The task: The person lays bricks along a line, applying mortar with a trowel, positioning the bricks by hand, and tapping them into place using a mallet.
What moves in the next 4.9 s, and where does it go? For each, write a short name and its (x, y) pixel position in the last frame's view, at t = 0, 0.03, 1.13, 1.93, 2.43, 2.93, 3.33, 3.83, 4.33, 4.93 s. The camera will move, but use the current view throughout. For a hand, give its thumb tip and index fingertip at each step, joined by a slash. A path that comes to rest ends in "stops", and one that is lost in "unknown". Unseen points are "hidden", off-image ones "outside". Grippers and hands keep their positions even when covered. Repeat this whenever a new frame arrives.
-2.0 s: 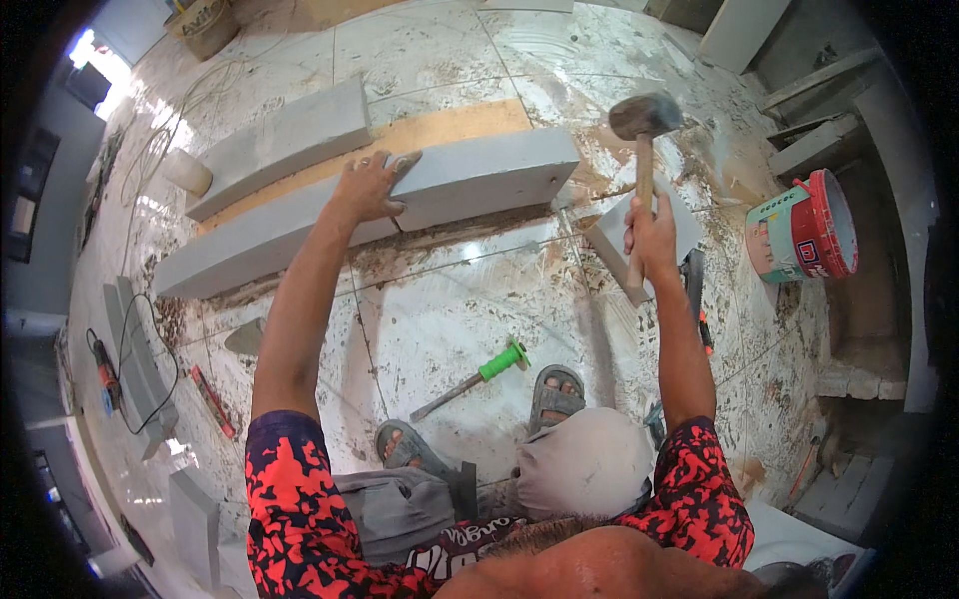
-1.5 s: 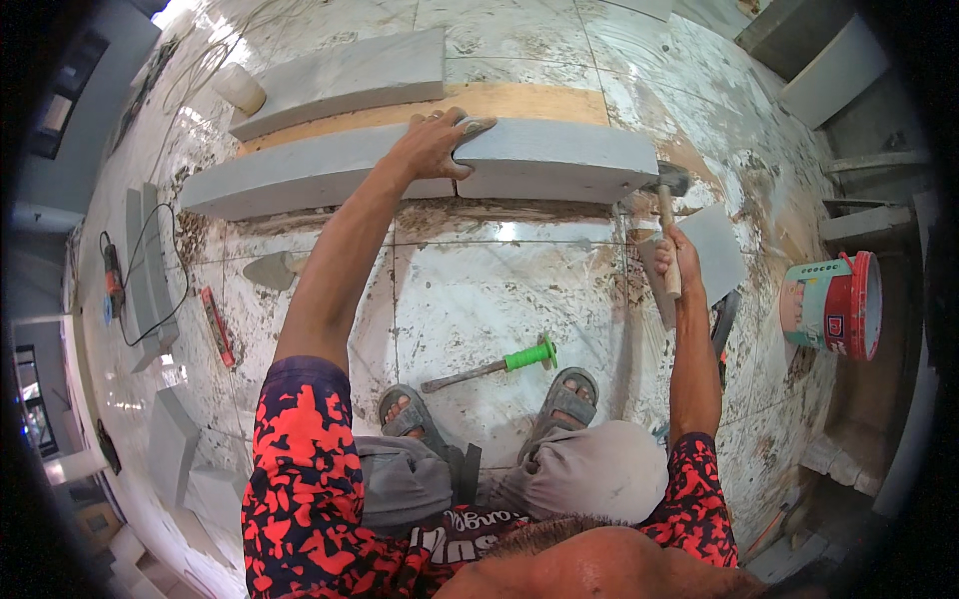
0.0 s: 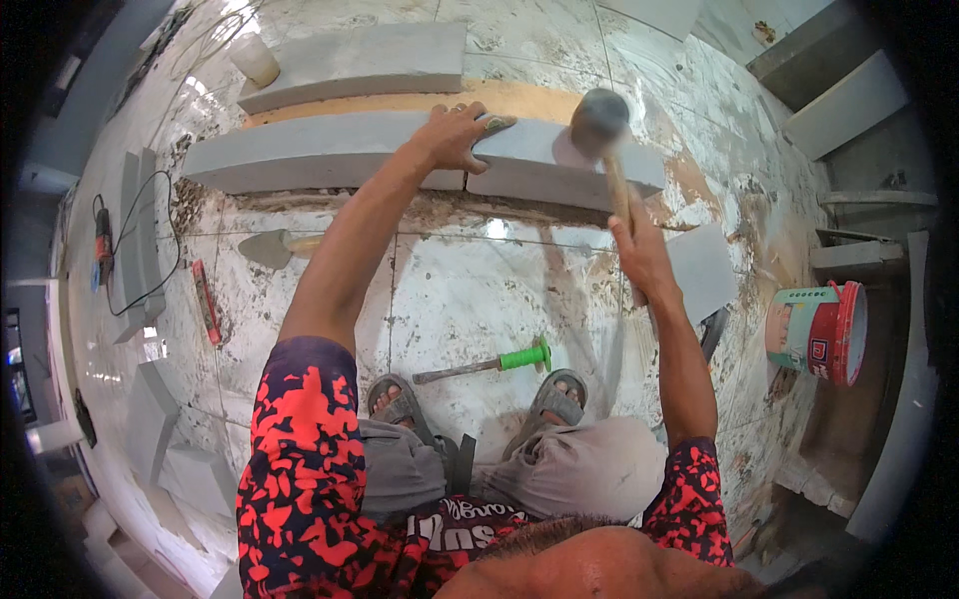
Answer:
rubber mallet with wooden handle: (610, 157) (609, 149) (644, 162) (708, 196) (686, 181) (525, 135) (508, 138) (592, 167) (531, 169) (556, 197)
left hand: (473, 172)/(499, 117) (473, 172)/(499, 116) (493, 164)/(492, 111) (484, 165)/(486, 115) (482, 158)/(480, 112) (464, 119)/(469, 108) (460, 116)/(467, 100) (424, 100)/(415, 97) (422, 118)/(405, 134) (440, 155)/(432, 108)
right hand: (619, 214)/(634, 186) (615, 214)/(630, 185) (638, 220)/(639, 203) (693, 235)/(692, 236) (676, 231)/(676, 227) (547, 207)/(560, 169) (538, 207)/(548, 169) (581, 233)/(586, 223) (548, 210)/(563, 208) (597, 218)/(606, 204)

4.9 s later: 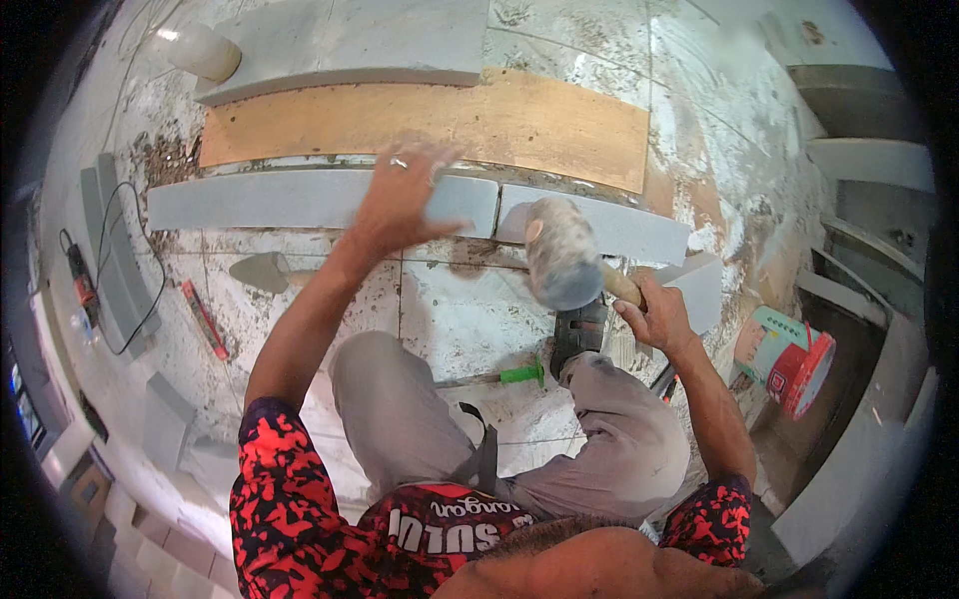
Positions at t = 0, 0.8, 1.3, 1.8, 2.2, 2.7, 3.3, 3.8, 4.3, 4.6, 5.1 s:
rubber mallet with wooden handle: (581, 265) (560, 265) (547, 319) (518, 290) (563, 292) (629, 299) (628, 282) (634, 285) (630, 288) (631, 284) (545, 299)
left hand: (464, 217)/(455, 151) (481, 251)/(492, 191) (491, 254)/(499, 186) stops
right hand: (617, 305)/(629, 283) (617, 296)/(619, 274) (598, 359)/(589, 331) (567, 323)/(531, 288) (607, 331)/(576, 293) (666, 317)/(633, 293) (667, 310)/(662, 293) (671, 306)/(663, 298) (672, 314)/(663, 296) (673, 306)/(648, 278) (596, 330)/(561, 298)

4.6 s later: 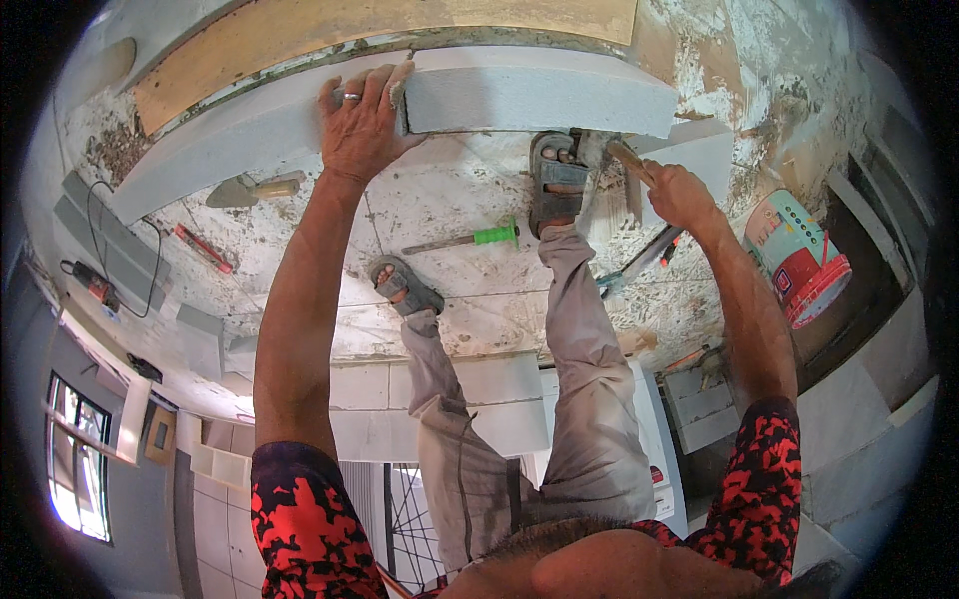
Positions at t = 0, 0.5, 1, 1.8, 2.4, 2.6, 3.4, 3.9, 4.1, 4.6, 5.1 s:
rubber mallet with wooden handle: (610, 151) (497, 173) (473, 144) (530, 221) (419, 172) (398, 154) (392, 156) (403, 194) (430, 237) (391, 203) (397, 145)
left hand: (426, 138)/(412, 63) (424, 137)/(410, 64) (424, 139)/(410, 63) (449, 161)/(420, 102) (236, 132)/(265, 162) (232, 137)/(264, 162) (236, 130)/(267, 158) (244, 124)/(275, 149) (227, 142)/(255, 153) (198, 144)/(222, 165) (200, 145)/(225, 167)
right hand: (658, 185)/(631, 147) (557, 207)/(515, 171) (526, 182)/(511, 157) (589, 285)/(592, 262) (477, 209)/(469, 194) (453, 191)/(451, 172) (454, 190)/(447, 173) (480, 240)/(473, 216) (513, 277)/(512, 255) (487, 184)/(486, 153) (497, 147)/(507, 118)

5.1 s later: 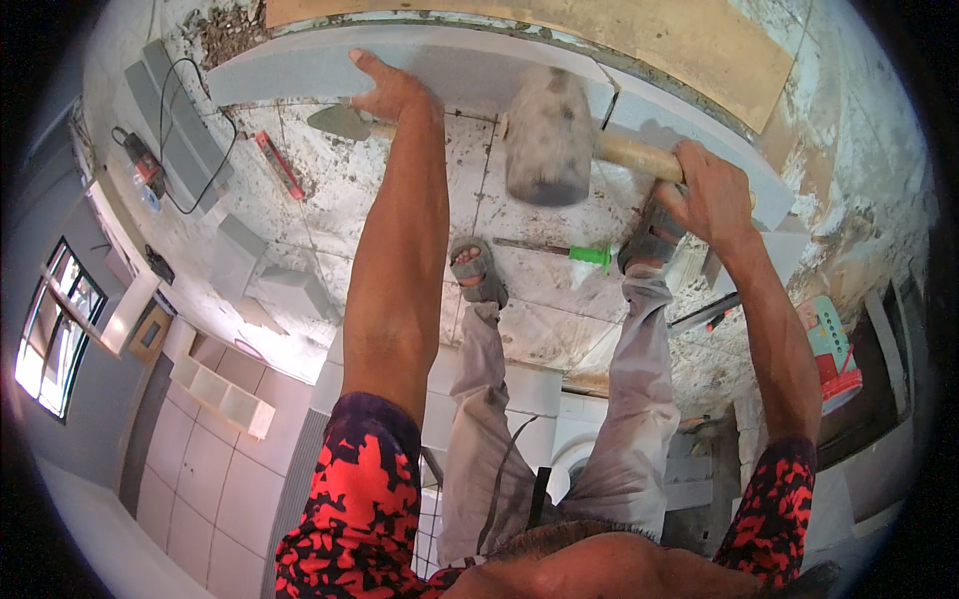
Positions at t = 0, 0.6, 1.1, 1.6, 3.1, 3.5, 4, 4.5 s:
rubber mallet with wooden handle: (574, 144) (573, 143) (575, 154) (609, 223) (384, 85) (302, 88) (252, 104) (316, 86)
left hand: (354, 51)/(359, 87) (355, 48)/(357, 89) (358, 46)/(355, 86) (354, 48)/(352, 99) (545, 88)/(542, 79) (552, 97)/(556, 82) (594, 109)/(591, 86) (554, 94)/(539, 80)
right hand: (664, 186)/(682, 166) (658, 172)/(672, 152) (651, 197)/(666, 175) (660, 270)/(675, 258) (502, 97)/(518, 69) (399, 76)/(422, 65) (339, 82)/(354, 67) (422, 91)/(441, 61)

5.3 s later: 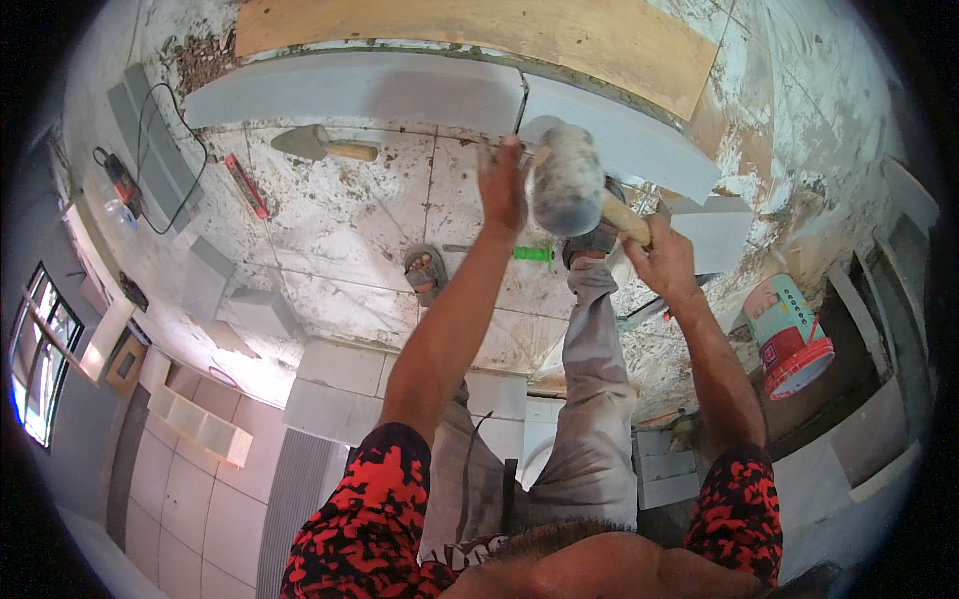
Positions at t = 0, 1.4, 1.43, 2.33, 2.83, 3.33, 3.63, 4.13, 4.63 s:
rubber mallet with wooden handle: (584, 193) (650, 269) (654, 270) (703, 223) (569, 207) (559, 207) (593, 210) (650, 215) (649, 221)
left hand: (507, 141)/(511, 135) (544, 133)/(547, 132) stops
right hand: (628, 239)/(644, 229) (661, 315)/(671, 313) (660, 318)/(668, 317) (697, 237)/(680, 238) (575, 215)/(558, 210) (566, 190)/(543, 172) (603, 215)/(589, 209) (660, 215)/(645, 210) (658, 222)/(643, 220)

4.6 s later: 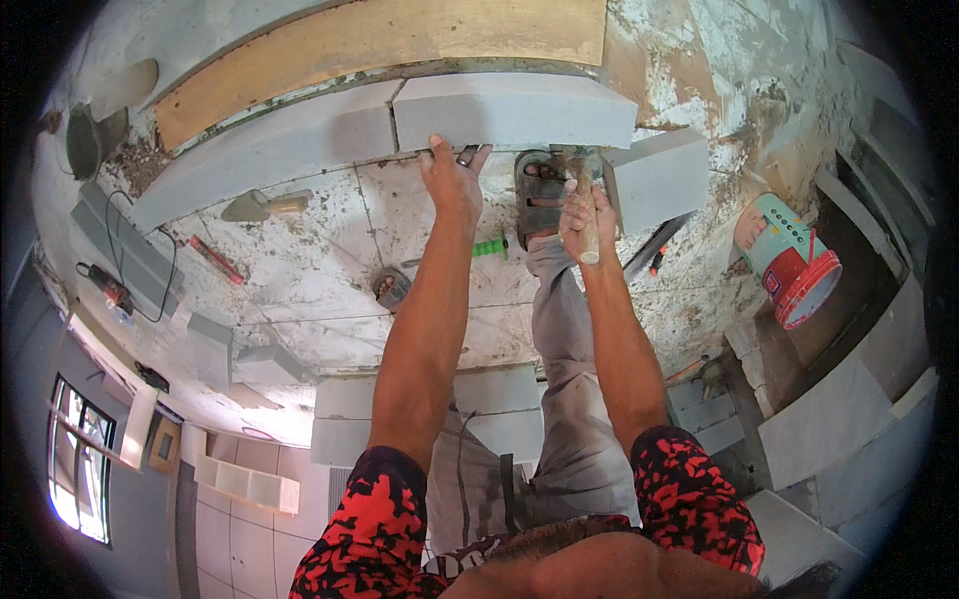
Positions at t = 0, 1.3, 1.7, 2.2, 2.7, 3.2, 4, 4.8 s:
rubber mallet with wooden handle: (584, 183) (616, 178) (594, 164) (531, 155) (495, 118) (413, 110) (432, 80) (374, 215)
chisel with green handle: (474, 250) (474, 250) (474, 250) (474, 250) (474, 250) (474, 250) (474, 250) (493, 238)
left hand: (437, 133)/(439, 129) (472, 125)/(477, 114) (474, 122)/(484, 116) (485, 129)/(483, 116) (511, 135)/(494, 118) (450, 145)/(419, 120) (491, 119)/(439, 96) (478, 265)/(481, 256)
right hand: (596, 181)/(576, 185) (592, 234)/(607, 226) (583, 219)/(598, 209) (579, 202)/(582, 175) (553, 171)/(557, 143) (502, 143)/(500, 114) (500, 141)/(513, 121) (423, 205)/(408, 192)

